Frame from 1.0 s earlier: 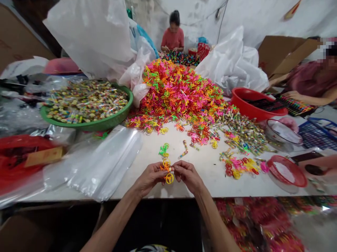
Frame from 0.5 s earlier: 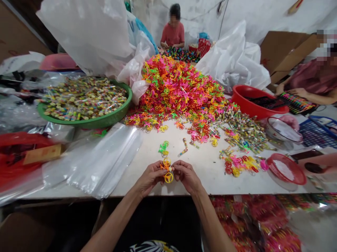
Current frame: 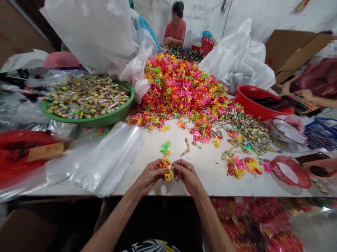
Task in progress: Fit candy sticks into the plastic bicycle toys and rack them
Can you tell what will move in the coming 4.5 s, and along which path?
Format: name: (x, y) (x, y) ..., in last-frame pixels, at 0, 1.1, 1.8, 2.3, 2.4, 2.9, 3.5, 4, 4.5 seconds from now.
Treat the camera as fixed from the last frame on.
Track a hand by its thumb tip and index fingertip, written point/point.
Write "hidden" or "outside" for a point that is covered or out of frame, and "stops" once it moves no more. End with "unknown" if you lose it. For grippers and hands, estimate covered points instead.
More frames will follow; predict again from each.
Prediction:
orange toy bicycle with yellow wheels: (167, 168) (163, 174) (143, 158) stops
candy stick: (172, 167) (167, 173) hidden hidden hidden hidden hidden hidden hidden
green toy bicycle with yellow wheels: (166, 148) (166, 148) (171, 151) (176, 165) (175, 164) (171, 165) (160, 156) stops
candy stick: (185, 153) (185, 153) (187, 153) (181, 163) (180, 163) (176, 164) (167, 154) stops
candy stick: (187, 143) (187, 143) (187, 143) (187, 143) (187, 143) (187, 143) (190, 145) (192, 145) (193, 146)
left hand: (169, 168)/(170, 164) (166, 173)/(166, 172) (172, 150)/(170, 147) (175, 162)/(174, 163) (174, 163)/(173, 163) (172, 166)/(170, 162) (158, 134)/(160, 129) (158, 138)/(161, 135) (155, 126)/(156, 125)
right hand: (175, 165)/(175, 167) (165, 170)/(168, 174) (187, 155)/(186, 155) (183, 162)/(180, 162) (182, 162)/(181, 163) (179, 165)/(177, 164) (184, 140)/(185, 138) (192, 148)/(191, 146) (192, 148)/(191, 146)

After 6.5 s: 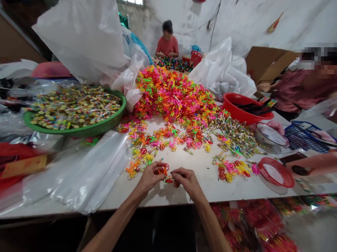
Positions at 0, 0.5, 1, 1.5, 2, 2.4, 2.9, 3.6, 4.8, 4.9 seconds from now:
orange toy bicycle with red wheels: (165, 172) (168, 177) (162, 180) (147, 155) (139, 154) (139, 154) (139, 154) (139, 154) (139, 154) hidden
pink toy bicycle with yellow wheels: hidden hidden hidden hidden (175, 145) (179, 160) (172, 169) (173, 172) (163, 168) (157, 157)
candy stick: (188, 150) (188, 150) (188, 150) (189, 151) (191, 158) (186, 163) (181, 172) (180, 173) (173, 169) (163, 160)
left hand: (168, 176)/(167, 167) (169, 179)/(172, 174) (164, 181)/(167, 177) (150, 159)/(150, 150) (176, 145)/(180, 146) (182, 163)/(179, 155) (175, 171)/(175, 167) (175, 174)/(176, 172) (164, 168)/(164, 167) (156, 157)/(157, 152)
right hand: (173, 172)/(172, 173) (176, 173)/(174, 175) (169, 174)/(169, 177) (183, 154)/(182, 152) (190, 157)/(190, 161) (185, 161)/(183, 163) (183, 168)/(183, 170) (181, 173)/(180, 173) (168, 170)/(169, 170) (171, 162)/(171, 158)

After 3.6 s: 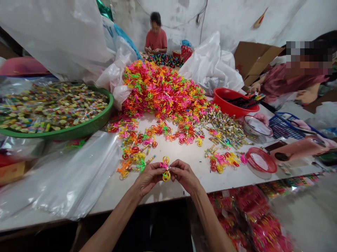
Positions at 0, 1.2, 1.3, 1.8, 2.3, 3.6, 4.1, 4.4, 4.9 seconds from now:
pink toy bicycle with yellow wheels: (165, 168) (155, 165) (148, 155) hidden hidden hidden hidden hidden hidden
candy stick: (171, 169) (164, 166) (154, 158) hidden hidden hidden hidden hidden hidden
yellow toy bicycle: hidden hidden hidden hidden (162, 140) (168, 167) (168, 172) (169, 174) (147, 155)
candy stick: hidden hidden hidden hidden hidden (178, 170) (174, 174) (174, 175) (152, 162)
pink toy bicycle with red wheels: hidden hidden hidden (180, 145) (181, 155) (177, 156) stops
left hand: (167, 170)/(169, 168) (156, 165)/(156, 164) (148, 155)/(148, 149) (159, 138)/(164, 134) (159, 139)/(159, 137) (168, 167)/(164, 164) (169, 172)/(165, 165) (170, 174)/(167, 169) (153, 154)/(149, 146)
right hand: (172, 168)/(172, 169) (160, 167)/(161, 166) (163, 159)/(164, 155) (184, 151)/(182, 151) (185, 161)/(183, 157) (180, 168)/(183, 167) (175, 171)/(176, 170) (175, 172)/(175, 172) (187, 154)/(187, 152)

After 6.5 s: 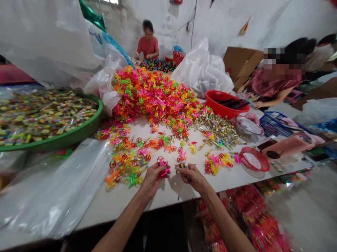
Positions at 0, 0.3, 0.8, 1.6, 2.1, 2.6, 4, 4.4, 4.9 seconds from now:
pink toy bicycle with red wheels: (164, 167) (165, 173) (160, 175) (165, 186) (163, 186) (147, 156) (144, 172) stops
candy stick: (181, 166) (174, 175) (173, 175) (172, 183) (170, 184) hidden (152, 165) stops
pink toy bicycle with red wheels: (181, 155) (181, 155) (181, 155) (181, 155) (181, 155) (181, 155) (173, 177) (172, 180) (168, 179)
candy stick: hidden hidden hidden hidden hidden (188, 167) (180, 178) (177, 180) (174, 178)
left hand: (168, 167)/(167, 166) (170, 174)/(169, 173) (165, 177)/(165, 173) (166, 186)/(166, 174) (165, 185)/(167, 179) (153, 160)/(155, 151) (175, 180)/(173, 179) (174, 183)/(174, 183) (171, 181)/(169, 182)
right hand: (179, 167)/(179, 170) (169, 180)/(171, 178) (178, 172)/(180, 171) (176, 177)/(176, 177) (176, 182)/(174, 180) (184, 168)/(183, 165) (182, 174)/(186, 177) (181, 174)/(186, 179) (178, 172)/(183, 178)

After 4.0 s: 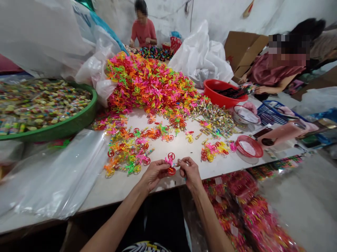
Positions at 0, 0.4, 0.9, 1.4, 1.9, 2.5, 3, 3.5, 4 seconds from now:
pink toy bicycle with red wheels: (171, 163) (169, 165) (165, 165) (160, 166) (146, 158) hidden hidden hidden hidden
candy stick: (177, 165) (174, 166) (171, 164) (165, 164) (148, 168) hidden hidden hidden hidden
orange toy bicycle with red wheels: hidden hidden hidden (154, 133) (155, 133) (167, 147) (170, 158) (165, 160) (167, 162)
candy stick: hidden hidden (183, 164) (177, 163) (180, 151) (169, 149) (173, 158) (172, 161) (172, 162)
left hand: (171, 165)/(170, 164) (171, 167)/(171, 168) (168, 166)/(166, 167) (164, 166)/(162, 168) (152, 132)/(155, 132) (168, 149)/(170, 150) (169, 160)/(170, 151) (166, 159)/(165, 157) (167, 160)/(169, 161)
right hand: (179, 159)/(183, 163) (178, 159)/(183, 164) (174, 158)/(180, 163) (169, 157)/(172, 161) (184, 155)/(181, 154) (175, 149)/(173, 149) (176, 155)/(177, 155) (177, 157)/(177, 157) (174, 158)/(174, 160)

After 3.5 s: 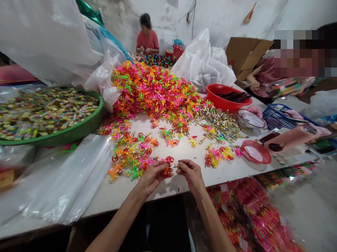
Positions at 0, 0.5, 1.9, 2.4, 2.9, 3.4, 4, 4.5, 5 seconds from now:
orange toy bicycle with red wheels: (168, 166) (170, 168) (148, 160) hidden hidden hidden hidden hidden hidden
candy stick: (175, 167) (175, 168) (151, 173) hidden hidden hidden hidden hidden hidden
orange toy bicycle with red wheels: (153, 142) (153, 142) (153, 142) (158, 133) (165, 156) (169, 167) hidden hidden hidden
candy stick: hidden hidden hidden (201, 140) (172, 157) (178, 168) (227, 156) (219, 151) hidden
left hand: (169, 165)/(168, 163) (170, 166)/(172, 167) (149, 150)/(150, 144) (160, 138)/(160, 135) (167, 158)/(166, 153) (174, 169)/(174, 164) (170, 163)/(172, 157) (182, 149)/(185, 147) (183, 149)/(187, 147)
right hand: (180, 163)/(180, 162) (177, 163)/(177, 165) (167, 159)/(167, 156) (204, 140)/(201, 140) (175, 157)/(174, 157) (176, 169)/(175, 168) (227, 157)/(224, 154) (218, 153)/(217, 149) (215, 149)/(212, 151)

